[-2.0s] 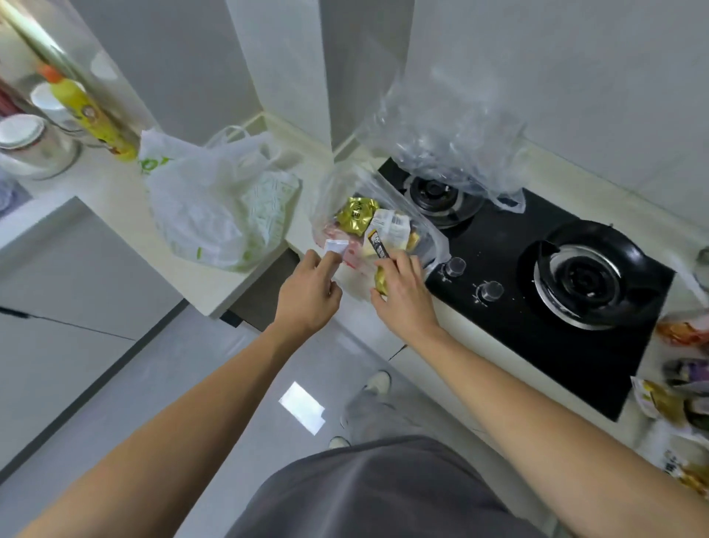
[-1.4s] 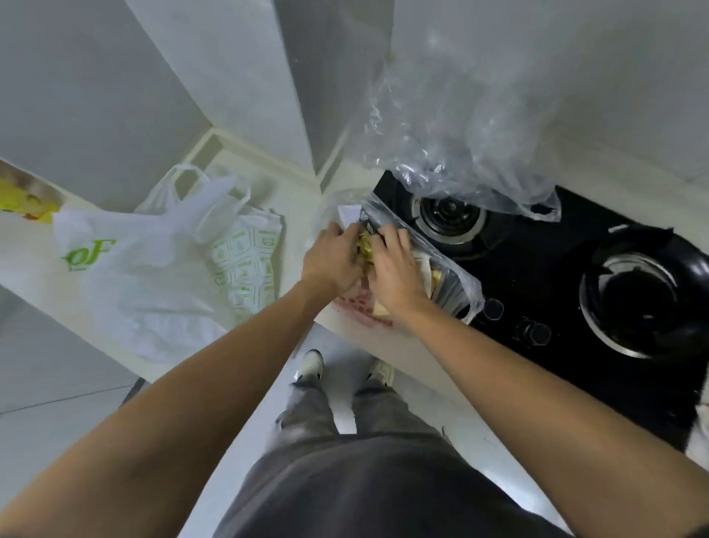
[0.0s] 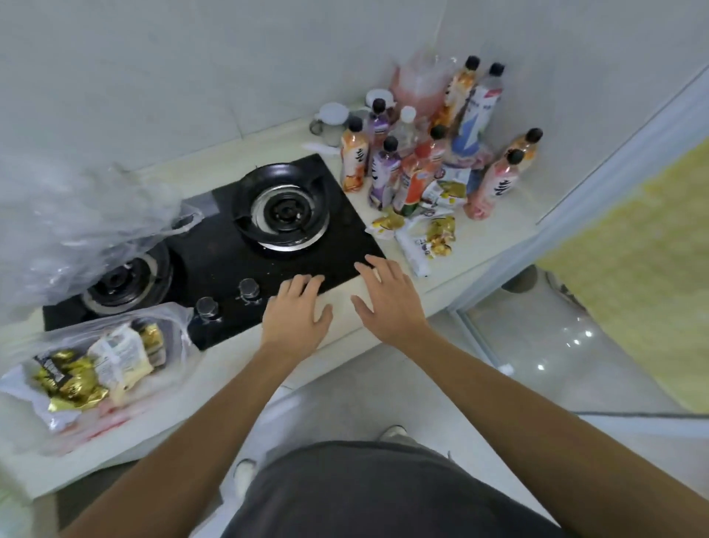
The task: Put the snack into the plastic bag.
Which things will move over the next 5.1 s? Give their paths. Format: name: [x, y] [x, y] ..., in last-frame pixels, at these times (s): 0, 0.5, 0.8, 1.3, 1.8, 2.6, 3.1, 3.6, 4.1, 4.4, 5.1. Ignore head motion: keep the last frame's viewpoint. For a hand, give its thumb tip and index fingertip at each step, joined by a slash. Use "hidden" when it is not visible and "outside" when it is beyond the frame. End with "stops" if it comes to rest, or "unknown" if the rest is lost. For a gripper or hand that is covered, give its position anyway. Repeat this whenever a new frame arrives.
white stick snack packet: [412, 251] [412, 251] [412, 251] [400, 244] [376, 261] [118, 451] [21, 390] [34, 365] [39, 391] stops
white and gold snack packet: [434, 243] [434, 243] [434, 243] [439, 237] [410, 242] [173, 412] [78, 370] [96, 364] stops
left hand: [329, 306]/[319, 278] [418, 259]/[410, 238] [424, 258]/[416, 240] [422, 266]/[412, 247] [402, 275]/[398, 266] [145, 481]/[123, 480] [29, 421]/[1, 414] [31, 395]/[7, 381] [118, 350]/[112, 329] [312, 285]/[304, 258] [401, 228]/[394, 210]
right hand: [355, 294]/[361, 263] [436, 264]/[434, 237] [430, 265]/[425, 245] [445, 260]/[442, 237] [420, 254]/[409, 233] [180, 433]/[172, 397] [70, 390]/[77, 356] [73, 386]/[79, 355] [154, 345]/[169, 313] [319, 300]/[336, 268] [448, 239]/[450, 219]

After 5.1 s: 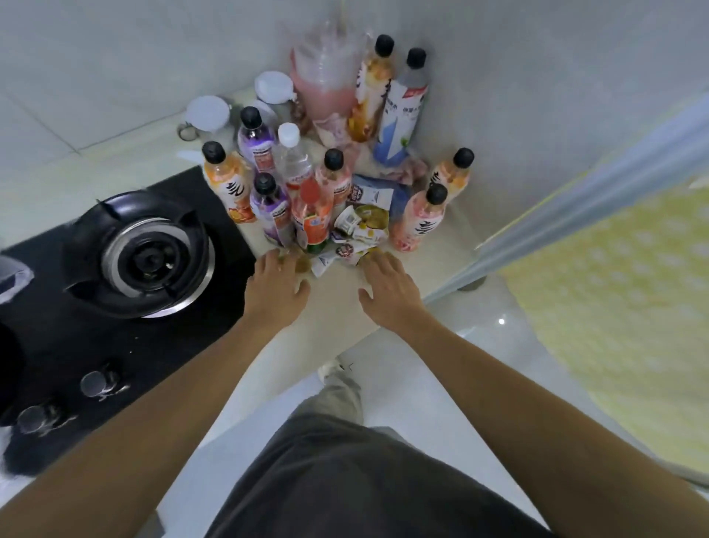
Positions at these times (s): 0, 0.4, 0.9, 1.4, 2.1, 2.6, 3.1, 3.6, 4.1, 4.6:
gold and white snack pouch: [297, 262] [301, 274] [309, 287] [217, 385] outside outside outside outside outside hidden
gold and white snack pouch: [372, 257] [362, 276] [352, 287] [249, 343] outside outside outside outside outside hidden
left hand: [302, 283]/[294, 255] [311, 300]/[300, 273] [321, 309]/[308, 288] [243, 403]/[219, 393] outside outside outside outside [207, 391]/[197, 356] [332, 293]/[324, 267]
right hand: [362, 291]/[366, 263] [377, 298]/[370, 277] [367, 296]/[362, 286] [275, 355]/[265, 349] outside outside outside outside [239, 405]/[259, 367] [357, 299]/[366, 265]

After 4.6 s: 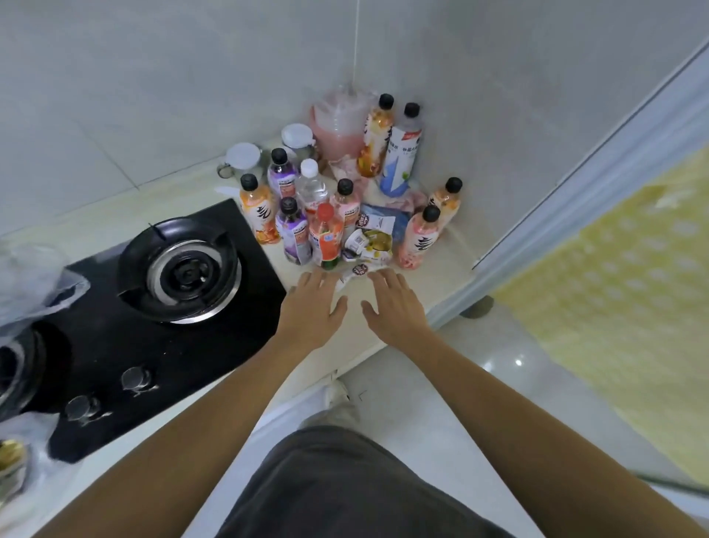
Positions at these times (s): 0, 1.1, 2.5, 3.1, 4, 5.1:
white stick packet with round logo: [357, 272] [349, 303] outside outside outside hidden
gold and white snack pouch: [370, 244] [378, 279] [72, 529] outside outside hidden
left hand: [342, 296]/[336, 275] [345, 322]/[337, 304] outside outside outside [318, 331]/[313, 304]
right hand: [365, 303]/[372, 274] [382, 306]/[375, 276] outside/[54, 528] outside outside [373, 331]/[376, 297]

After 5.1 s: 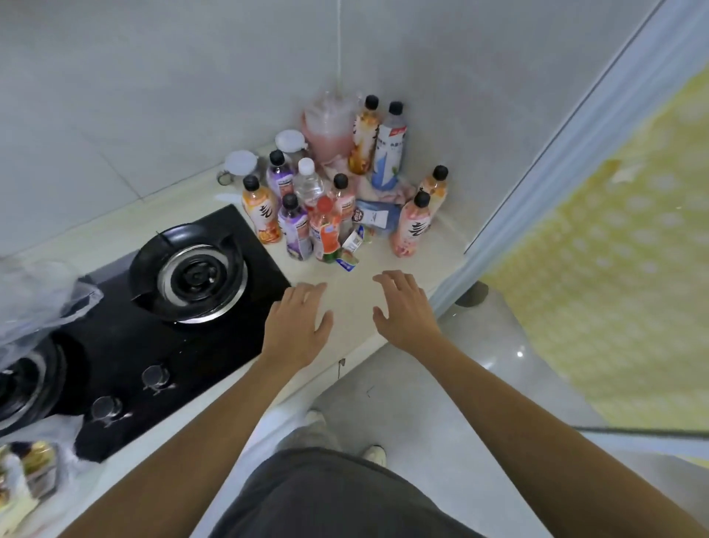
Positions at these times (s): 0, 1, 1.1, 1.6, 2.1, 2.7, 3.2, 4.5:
small snack packet with blue label: [346, 261] [344, 274] [347, 283] [332, 304] [187, 471] outside [3, 470] [10, 448]
small snack cup with brown lid: [353, 240] [360, 255] [369, 261] [350, 271] [186, 407] outside [32, 446] [49, 451]
left hand: [326, 312]/[320, 289] [367, 297]/[358, 276] [365, 298]/[356, 277] [340, 305]/[333, 294] [201, 472]/[183, 458] outside outside [163, 413]/[161, 380]
right hand: [378, 310]/[377, 279] [366, 261]/[368, 251] [375, 272]/[371, 256] [358, 282]/[354, 269] [203, 418]/[201, 402] [14, 516]/[8, 498] [28, 468]/[23, 445] [225, 405]/[224, 368]

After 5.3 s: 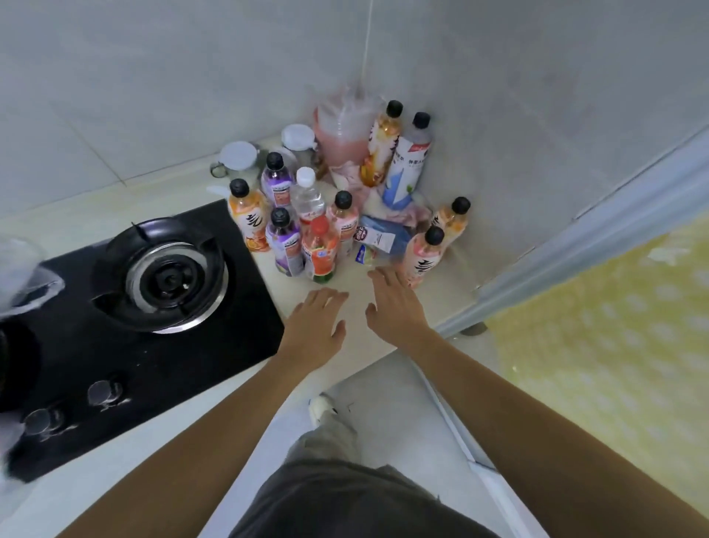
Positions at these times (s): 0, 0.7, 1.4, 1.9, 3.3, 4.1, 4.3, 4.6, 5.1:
small snack packet with blue label: [366, 255] [356, 256] [319, 320] [291, 345] outside outside outside outside outside
white stick packet with round logo: [374, 236] [364, 234] [356, 293] [339, 317] outside outside stops
left hand: [340, 321]/[343, 292] [370, 281]/[369, 254] [334, 340]/[327, 320] [306, 346]/[296, 333] outside outside outside outside outside
right hand: [375, 309]/[374, 278] [367, 257]/[368, 241] [368, 306]/[370, 307] [350, 322]/[342, 307] outside outside outside outside/[18, 445] outside

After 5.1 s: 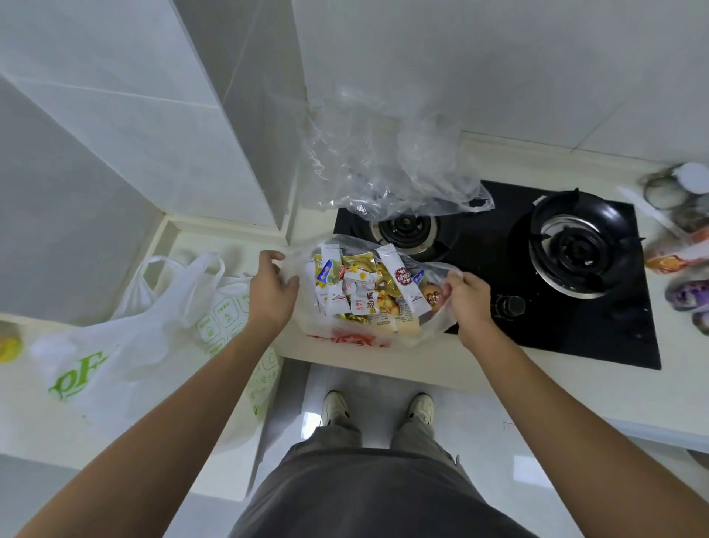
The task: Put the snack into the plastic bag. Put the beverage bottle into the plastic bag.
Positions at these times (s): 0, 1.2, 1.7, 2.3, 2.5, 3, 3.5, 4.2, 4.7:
clear plastic bag with red print: [368, 294] [437, 210] [552, 135] [559, 129] [562, 134] [544, 154] [544, 154] hidden hidden
white plastic bag with green print: [144, 355] [144, 355] [144, 355] [144, 355] [144, 355] [144, 355] [144, 355] [220, 343] [217, 346]
left hand: [292, 280]/[283, 263] outside outside outside/[589, 1] outside/[591, 4] [537, 52]/[512, 26] [288, 262]/[259, 232] [148, 413]/[100, 371] [149, 381]/[112, 346]
right hand: [450, 277]/[445, 288] outside outside [707, 5]/[696, 9] [706, 9]/[700, 27] [631, 27]/[633, 1] [373, 210]/[363, 174] [209, 348]/[211, 296] [184, 346]/[165, 304]

